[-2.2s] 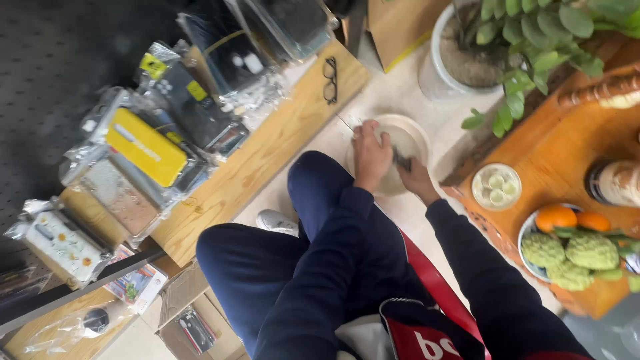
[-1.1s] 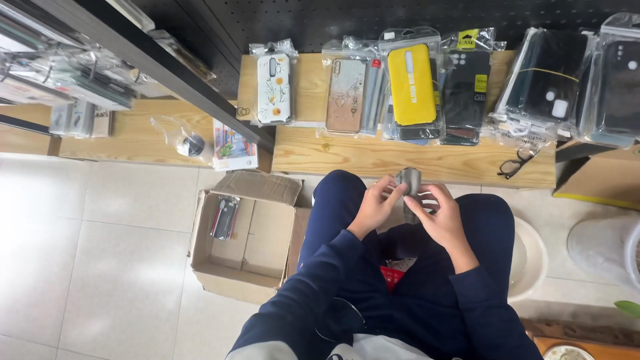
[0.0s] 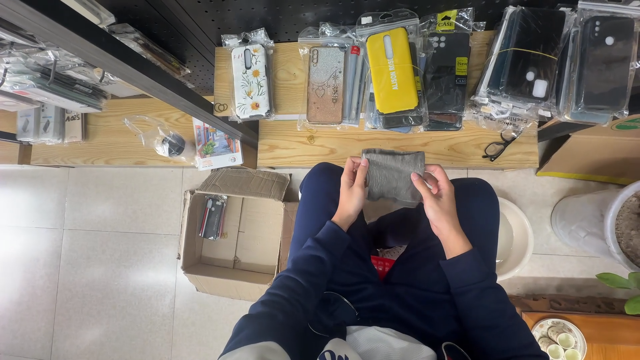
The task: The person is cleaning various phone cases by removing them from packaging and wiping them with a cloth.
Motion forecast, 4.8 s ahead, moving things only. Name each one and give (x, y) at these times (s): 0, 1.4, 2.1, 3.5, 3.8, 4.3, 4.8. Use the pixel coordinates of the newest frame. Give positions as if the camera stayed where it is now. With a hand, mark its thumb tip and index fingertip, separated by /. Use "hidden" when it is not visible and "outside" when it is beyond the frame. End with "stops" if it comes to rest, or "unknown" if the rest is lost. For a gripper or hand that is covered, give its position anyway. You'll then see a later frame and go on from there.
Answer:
grey cleaning cloth: (394, 175) (404, 181) (408, 177) (412, 176) (412, 176) (411, 174) (422, 173)
white daisy-print phone case in clear sleeve: (251, 80) (251, 80) (251, 80) (251, 80) (250, 72) (241, 62) (341, 160)
left hand: (363, 161)/(369, 169) (387, 178)/(383, 181) (380, 181)/(388, 181) (282, 114)/(285, 108) (273, 91)/(232, 82) (263, 76)/(238, 75) (341, 179)/(330, 152)
right hand: (416, 176)/(419, 172) (430, 169)/(430, 172) (427, 171)/(440, 156) (416, 161)/(412, 156) (417, 166)/(416, 162) (417, 164)/(416, 158) (417, 165)/(425, 151)

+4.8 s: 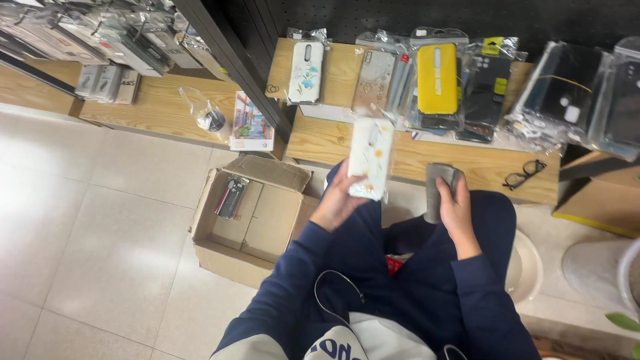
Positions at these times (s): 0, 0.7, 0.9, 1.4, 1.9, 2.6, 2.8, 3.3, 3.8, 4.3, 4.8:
grey cleaning cloth: (440, 188) (407, 210) (418, 207) (400, 223) (394, 223) (398, 220) (402, 217) (397, 220) (430, 206) (435, 205) (414, 210)
white daisy-print phone case in clear sleeve: (371, 158) (397, 201) (403, 208) (396, 194) (385, 186) (389, 186) (388, 187) (378, 179) (398, 195) (405, 208) (401, 206)
left hand: (366, 177)/(359, 152) (394, 212)/(388, 188) (397, 219)/(393, 191) (384, 194)/(392, 188) (363, 176)/(390, 180) (369, 179)/(393, 181) (368, 180)/(390, 182) (358, 174)/(382, 173) (379, 182)/(399, 189) (394, 195)/(413, 203) (383, 184)/(405, 195)
right hand: (437, 179)/(446, 169) (411, 221)/(409, 202) (423, 214)/(423, 196) (405, 229)/(392, 211) (399, 227)/(387, 214) (400, 224)/(392, 211) (404, 220)/(393, 207) (402, 224)/(388, 210) (426, 210)/(427, 199) (435, 212)/(432, 197) (415, 218)/(414, 200)

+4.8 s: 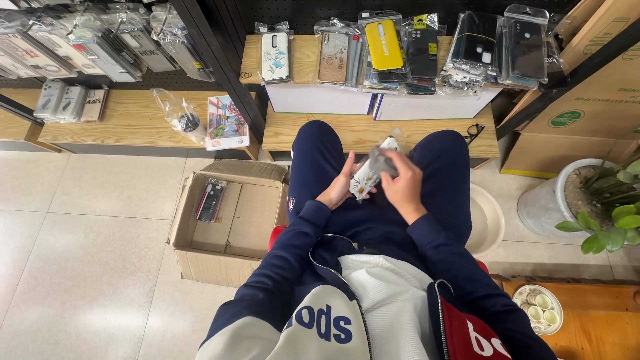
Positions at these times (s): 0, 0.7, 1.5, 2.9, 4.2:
grey cleaning cloth: (381, 162) (370, 171) (388, 160) (394, 157) (366, 175)
white daisy-print phone case in clear sleeve: (371, 171) (372, 162) (372, 164) (379, 173) (362, 150)
left hand: (352, 149)/(372, 163) (345, 143)/(368, 151) (367, 187)/(368, 150) (369, 194)/(381, 174) (345, 147)/(353, 143)
right hand: (383, 170)/(379, 152) (376, 179)/(368, 164) (391, 167)/(386, 150) (390, 162)/(395, 154) (370, 178)/(361, 165)

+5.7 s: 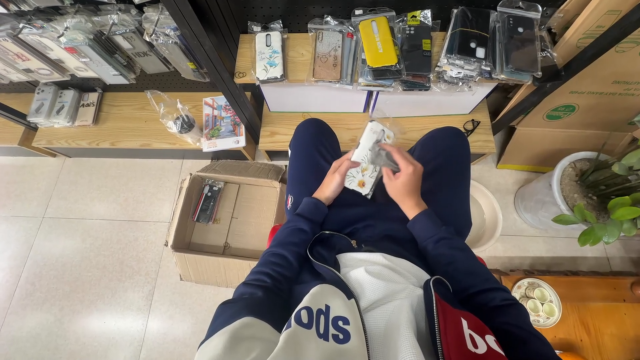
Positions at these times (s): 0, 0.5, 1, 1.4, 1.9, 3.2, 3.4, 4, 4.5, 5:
grey cleaning cloth: (382, 157) (390, 153) (399, 149) (396, 149) (401, 148) (395, 150) (387, 152) (392, 150) (388, 154) (360, 173)
white daisy-print phone case in clear sleeve: (368, 158) (366, 158) (372, 168) (367, 159) (366, 161) (367, 159) (367, 159) (370, 172) (370, 171) (367, 158)
left hand: (360, 166)/(367, 153) (357, 163)/(361, 149) (367, 173)/(372, 160) (356, 165)/(362, 148) (356, 164)/(361, 150) (358, 162)/(366, 155) (360, 161)/(371, 152) (369, 172)/(376, 164) (370, 175)/(374, 158) (347, 141)/(364, 150)
right hand: (386, 160)/(379, 145) (391, 158)/(386, 141) (395, 149)/(396, 136) (393, 151)/(394, 139) (397, 152)/(397, 139) (394, 156)/(393, 141) (388, 160)/(386, 146) (389, 153)/(389, 139) (388, 155)/(385, 139) (368, 173)/(351, 159)

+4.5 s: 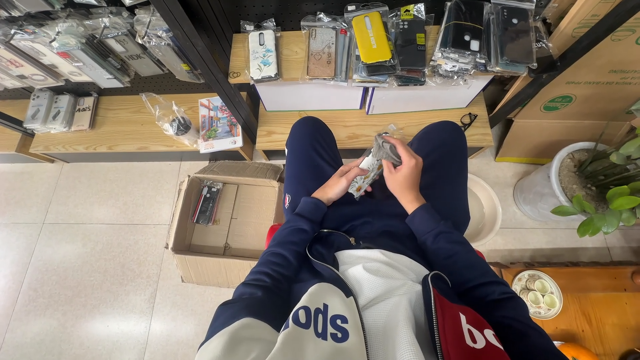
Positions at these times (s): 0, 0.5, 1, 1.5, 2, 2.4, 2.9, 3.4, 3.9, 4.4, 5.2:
grey cleaning cloth: (385, 151) (358, 171) (360, 168) (386, 148) (360, 171) (380, 152) (389, 148) (364, 166) (350, 179) (374, 162) (378, 158)
white daisy-print phone case in clear sleeve: (368, 169) (364, 156) (363, 156) (367, 166) (352, 146) (357, 152) (361, 155) (349, 147) (340, 148) (356, 150) (364, 164)
left hand: (368, 173)/(371, 156) (343, 139)/(361, 148) (334, 142)/(359, 149) (347, 144)/(370, 154) (334, 137)/(350, 139) (349, 146)/(357, 148) (349, 145)/(365, 153) (326, 139)/(342, 143) (322, 140)/(346, 138) (352, 149)/(354, 140) (364, 158)/(367, 153)
right hand: (385, 152)/(382, 136) (365, 171)/(348, 157) (367, 171)/(350, 155) (388, 156)/(384, 137) (366, 173)/(351, 159) (384, 160)/(378, 142) (389, 155)/(388, 140) (366, 170)/(355, 156) (357, 180)/(340, 172) (379, 166)/(367, 150) (382, 159)/(377, 145)

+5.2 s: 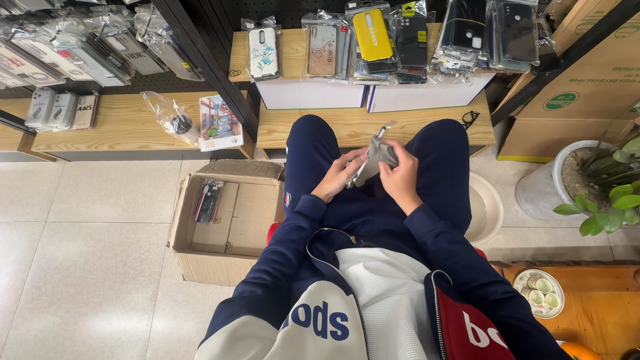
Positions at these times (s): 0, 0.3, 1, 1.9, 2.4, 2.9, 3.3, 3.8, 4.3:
grey cleaning cloth: (380, 156) (374, 159) (375, 157) (396, 147) (394, 147) (379, 157) (386, 149) (361, 169) (354, 175)
white daisy-print phone case in clear sleeve: (366, 162) (363, 157) (351, 144) (372, 154) (375, 167) (372, 164) (370, 171) (369, 153) (356, 146)
left hand: (366, 156)/(368, 151) (361, 155)/(362, 150) (351, 151)/(332, 139) (372, 163)/(366, 142) (375, 156)/(374, 150) (346, 144)/(369, 153) (346, 145)/(373, 155) (332, 140)/(364, 146) (319, 139)/(346, 139)
right hand: (383, 157)/(379, 143) (377, 159)/(371, 147) (375, 165)/(370, 150) (397, 151)/(395, 136) (391, 148)/(390, 141) (381, 163)/(376, 147) (390, 159)/(381, 139) (369, 170)/(351, 155) (362, 178)/(346, 167)

